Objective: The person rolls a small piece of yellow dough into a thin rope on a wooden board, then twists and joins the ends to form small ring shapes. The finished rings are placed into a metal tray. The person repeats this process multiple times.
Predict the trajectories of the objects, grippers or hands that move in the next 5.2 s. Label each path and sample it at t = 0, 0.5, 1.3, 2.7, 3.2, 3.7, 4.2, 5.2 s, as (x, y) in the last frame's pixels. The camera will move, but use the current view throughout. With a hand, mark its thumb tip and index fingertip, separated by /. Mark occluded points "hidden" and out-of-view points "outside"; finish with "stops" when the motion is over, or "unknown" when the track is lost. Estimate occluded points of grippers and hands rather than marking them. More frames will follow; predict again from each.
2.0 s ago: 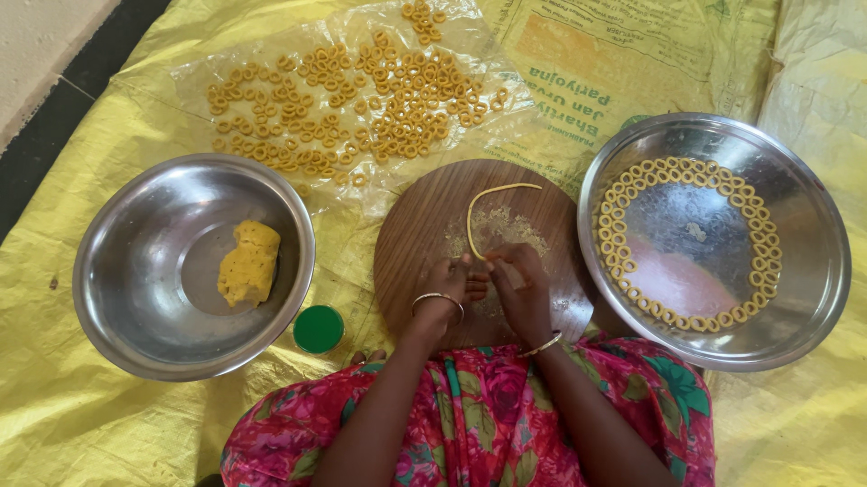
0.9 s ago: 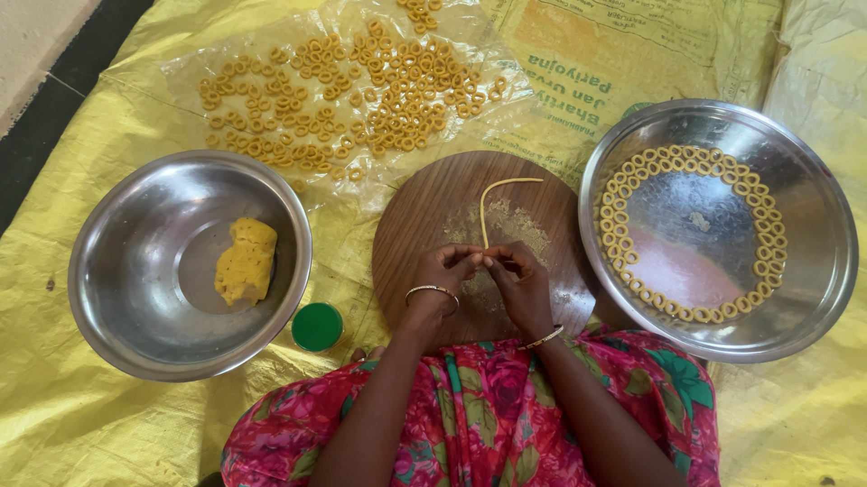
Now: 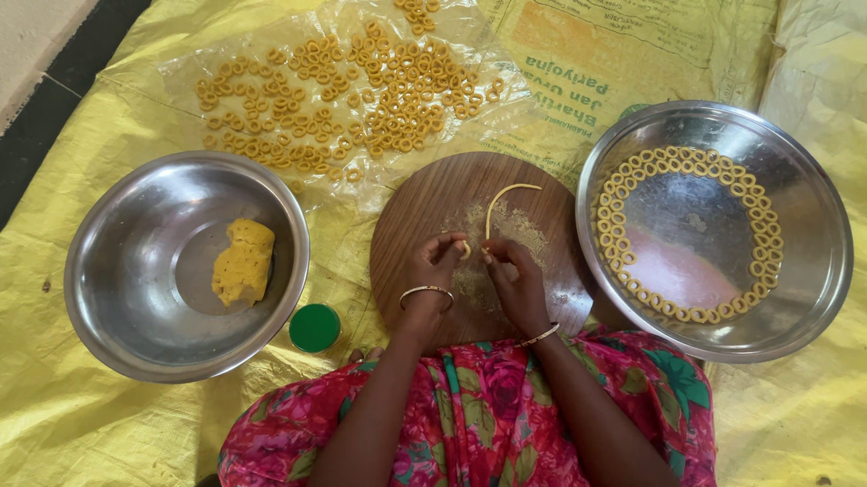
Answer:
thin yellow dough rope: (499, 196) (496, 198) (496, 198) (496, 225) (499, 222) (508, 218) stops
small yellow dough ring: (465, 249) (475, 260) (473, 264) hidden hidden (496, 267) stops
left hand: (460, 245)/(462, 239) (471, 254)/(474, 249) (467, 254)/(468, 250) (461, 252)/(462, 252) (474, 252)/(477, 248) (476, 257)/(475, 251) (468, 259)/(462, 254) (473, 257)/(471, 253)
right hand: (485, 260)/(487, 246) (484, 261)/(481, 254) (479, 263)/(479, 258) (471, 284)/(468, 272) (489, 258)/(488, 250) (495, 259)/(487, 248) (483, 265)/(481, 253) (478, 263)/(483, 257)

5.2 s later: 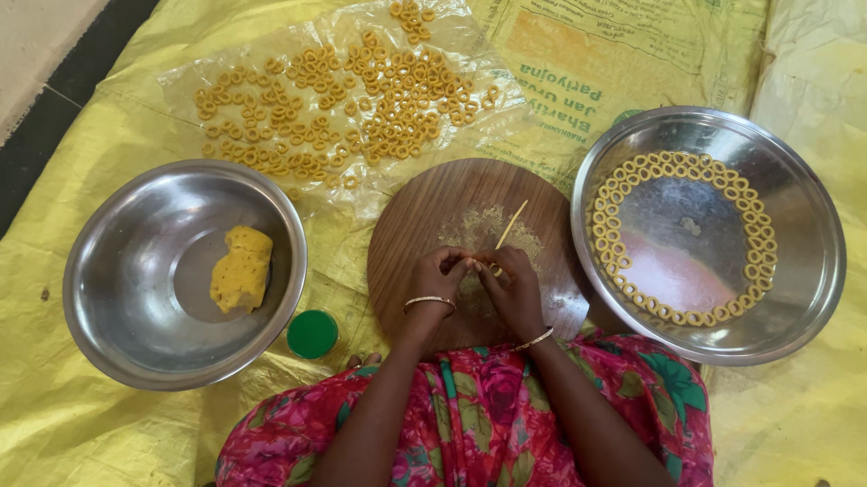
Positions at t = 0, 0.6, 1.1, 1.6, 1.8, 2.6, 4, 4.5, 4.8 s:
thin yellow dough rope: (511, 225) (511, 225) (511, 225) (511, 225) (511, 222) (490, 234) (488, 237) (492, 242) (484, 255)
left hand: (471, 260)/(469, 256) (469, 261)/(469, 259) (465, 259)/(466, 253) (467, 260)/(465, 256) (465, 256)/(472, 264) (464, 269)/(466, 261) (471, 256)/(475, 252) (469, 258)/(466, 251) (456, 247)/(452, 244)
right hand: (476, 266)/(481, 260) (477, 267)/(478, 258) (477, 267)/(478, 257) (507, 247)/(510, 232) (493, 257)/(493, 245) (472, 275)/(469, 259) (482, 261)/(481, 252) (475, 265)/(478, 254) (482, 262)/(482, 248)

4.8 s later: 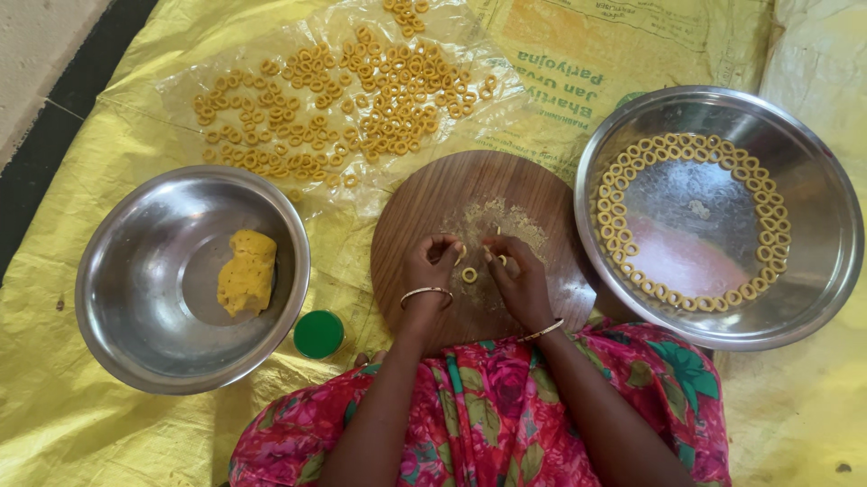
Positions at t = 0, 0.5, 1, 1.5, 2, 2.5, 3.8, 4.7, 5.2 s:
left hand: (460, 243)/(456, 240) (472, 248)/(472, 247) (473, 252)/(468, 251) (468, 252)/(468, 245) (469, 256)/(467, 253) (470, 253)/(471, 254) (479, 255)/(478, 251) stops
right hand: (487, 257)/(487, 243) (482, 258)/(483, 252) (481, 258)/(483, 253) (480, 260)/(481, 254) (481, 260)/(480, 252) (506, 247)/(504, 239) (487, 258)/(484, 244) (484, 259)/(480, 251) (487, 257)/(485, 252)

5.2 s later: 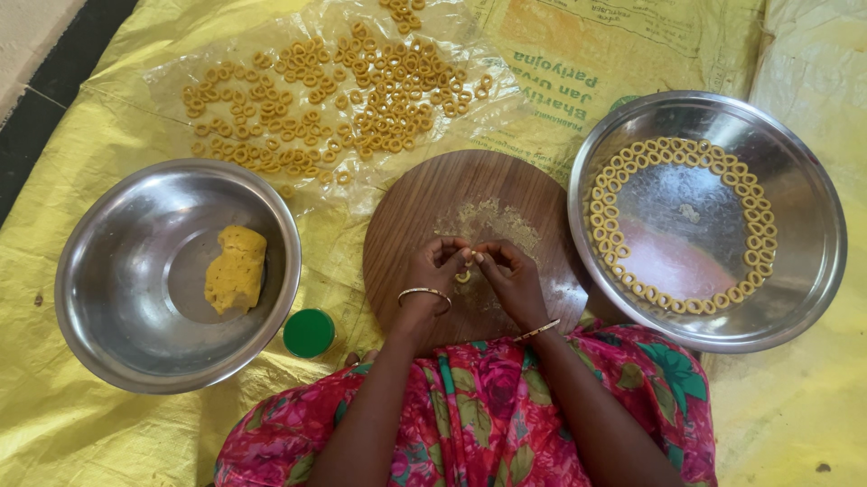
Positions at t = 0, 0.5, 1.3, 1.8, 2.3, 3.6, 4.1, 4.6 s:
thin yellow dough rope: hidden hidden (490, 242) (473, 255) (474, 257) stops
small yellow dough ring: (470, 258) (471, 258) (455, 239) stops
left hand: (468, 251)/(467, 245) (469, 255)/(468, 251) (475, 256)/(479, 260) (460, 245)/(462, 241) (470, 250)/(472, 248) stops
right hand: (479, 257)/(477, 252) (479, 258)/(477, 254) (498, 246)/(494, 237) (484, 258)/(481, 246) stops

